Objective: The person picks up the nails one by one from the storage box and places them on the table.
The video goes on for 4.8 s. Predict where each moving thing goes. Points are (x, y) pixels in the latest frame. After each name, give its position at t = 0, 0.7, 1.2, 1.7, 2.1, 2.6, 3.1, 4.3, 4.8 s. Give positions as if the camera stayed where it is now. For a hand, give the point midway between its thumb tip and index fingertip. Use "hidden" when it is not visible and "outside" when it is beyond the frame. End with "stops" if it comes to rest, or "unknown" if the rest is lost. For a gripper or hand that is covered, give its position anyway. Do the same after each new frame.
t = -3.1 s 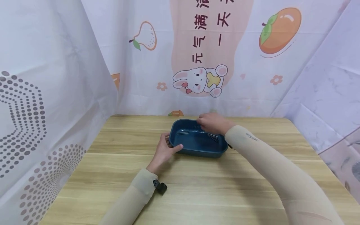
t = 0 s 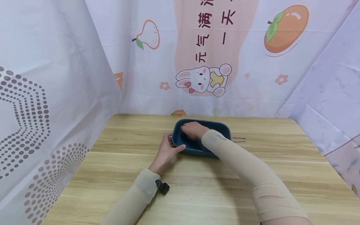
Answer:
thin metal nail: hidden (186, 130) hidden hidden hidden hidden (234, 135) (235, 143) (236, 144)
right hand: (183, 135) (184, 132) (192, 130) (199, 130) (207, 131) (221, 129) (234, 131) (239, 144) (240, 144)

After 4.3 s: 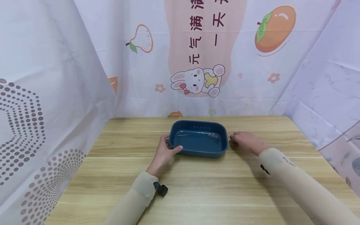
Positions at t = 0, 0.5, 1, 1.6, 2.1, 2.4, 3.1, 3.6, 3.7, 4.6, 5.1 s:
right hand: (235, 143) (236, 143) (235, 144) (232, 136) (224, 129) (216, 127) (199, 128) (189, 129) (187, 129) (176, 137) (178, 138)

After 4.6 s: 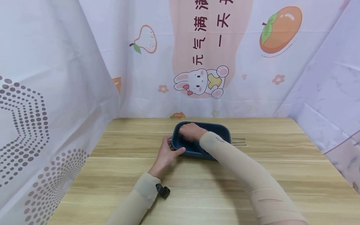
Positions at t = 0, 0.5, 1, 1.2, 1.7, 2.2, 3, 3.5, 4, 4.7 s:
thin metal nail: hidden hidden hidden hidden (186, 132) hidden hidden hidden hidden (235, 143)
right hand: (179, 138) (180, 139) (180, 137) (181, 138) (184, 133) (193, 129) (210, 128) (223, 130) (235, 135) (238, 146)

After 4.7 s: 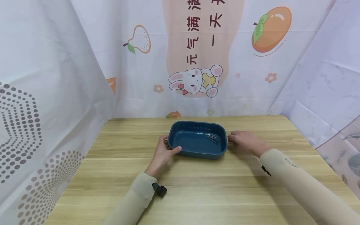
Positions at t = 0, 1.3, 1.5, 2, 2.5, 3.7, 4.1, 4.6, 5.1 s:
left hand: (173, 142) (173, 142) (173, 142) (173, 142) (173, 142) (173, 142) (173, 142) (172, 141) (174, 131)
right hand: (233, 144) (234, 146) (232, 146) (230, 141) (227, 138) (220, 142) stops

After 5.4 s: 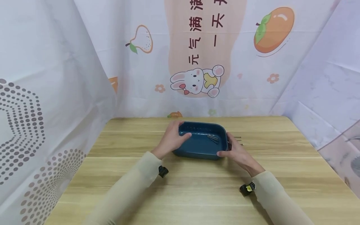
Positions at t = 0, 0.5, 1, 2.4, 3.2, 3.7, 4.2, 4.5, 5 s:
left hand: (186, 128) (203, 130) (208, 132) (213, 140) (213, 139) (210, 134) (205, 132) (198, 132) (187, 133)

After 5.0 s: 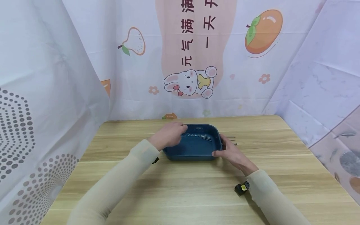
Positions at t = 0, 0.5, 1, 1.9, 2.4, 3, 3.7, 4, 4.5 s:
thin metal nail: hidden hidden (161, 137) (156, 143) (157, 144) (157, 144) (155, 144) (155, 144) hidden
left hand: (182, 134) (169, 137) (157, 138) (153, 144) (153, 146) (153, 146) (153, 139) (157, 134) (171, 132)

